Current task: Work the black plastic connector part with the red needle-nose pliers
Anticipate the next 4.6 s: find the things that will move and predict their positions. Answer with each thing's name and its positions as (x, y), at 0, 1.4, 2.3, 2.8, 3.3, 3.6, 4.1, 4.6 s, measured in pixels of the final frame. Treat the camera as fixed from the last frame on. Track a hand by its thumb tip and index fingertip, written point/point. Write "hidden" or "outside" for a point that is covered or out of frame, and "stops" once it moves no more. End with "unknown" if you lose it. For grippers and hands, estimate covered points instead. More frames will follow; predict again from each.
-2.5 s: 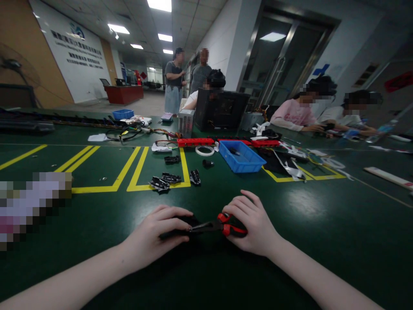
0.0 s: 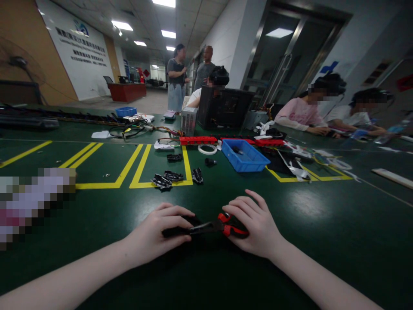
right hand: (229, 226)/(223, 210) (230, 223)/(228, 210) (229, 222)/(225, 201) (229, 223)/(224, 207) (229, 227)/(224, 212) (226, 230)/(222, 217) (228, 222)/(224, 206) (222, 235)/(223, 210)

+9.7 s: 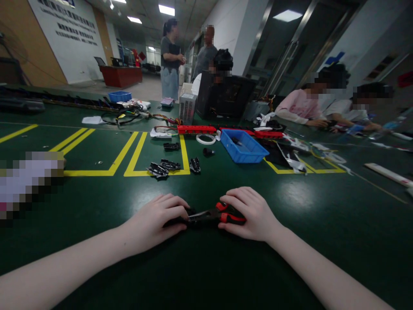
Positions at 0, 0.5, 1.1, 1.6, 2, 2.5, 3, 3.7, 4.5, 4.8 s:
right hand: (221, 223)/(222, 201) (218, 227)/(220, 206) (218, 225)/(220, 205) (218, 226)/(219, 207) (217, 226)/(218, 207) (219, 223)/(218, 203) (216, 226)/(217, 208) stops

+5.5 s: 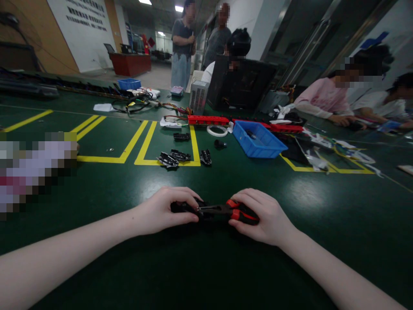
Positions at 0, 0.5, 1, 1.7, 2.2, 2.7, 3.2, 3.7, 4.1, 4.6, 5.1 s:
red-handled needle-nose pliers: (228, 210) (228, 210) (228, 209) (230, 208) (230, 209) (227, 210) (227, 210) (228, 210) (229, 211) (233, 211) (234, 200)
black plastic connector part: (192, 207) (193, 206) (193, 207) (194, 205) (194, 206) (193, 207) (193, 207) (193, 207) (194, 211) (203, 212) (199, 207)
right hand: (230, 218)/(231, 202) (230, 218)/(231, 202) (230, 218)/(232, 201) (232, 217)/(233, 200) (232, 217)/(232, 200) (231, 220)/(233, 200) (230, 218)/(231, 199) (232, 218)/(233, 199) (235, 221)/(236, 204) (239, 224)/(241, 207) (240, 204)/(235, 187)

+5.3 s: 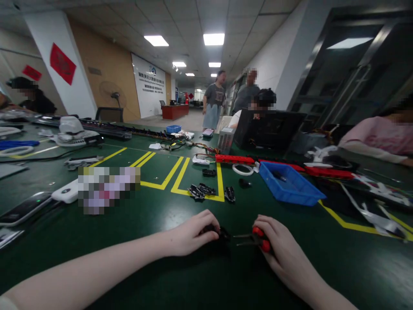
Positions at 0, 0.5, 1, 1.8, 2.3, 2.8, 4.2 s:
red-handled needle-nose pliers: (258, 239) (240, 215) (233, 216) (233, 221) (234, 223) (232, 225) (231, 235)
black plastic connector part: (219, 232) (217, 233) (212, 230) (210, 231) (210, 234) (211, 238) (210, 251)
left hand: (218, 236)/(220, 233) (216, 238)/(219, 234) (215, 238)/(218, 235) (214, 244)/(219, 230) (211, 245)/(222, 231) (213, 251)/(220, 236) (216, 269)/(217, 251)
right hand: (264, 243)/(253, 227) (239, 215)/(236, 216) (238, 211)/(232, 211) (238, 214)/(231, 214) (238, 214)/(232, 216) (236, 216)/(231, 219) (234, 225)/(229, 225)

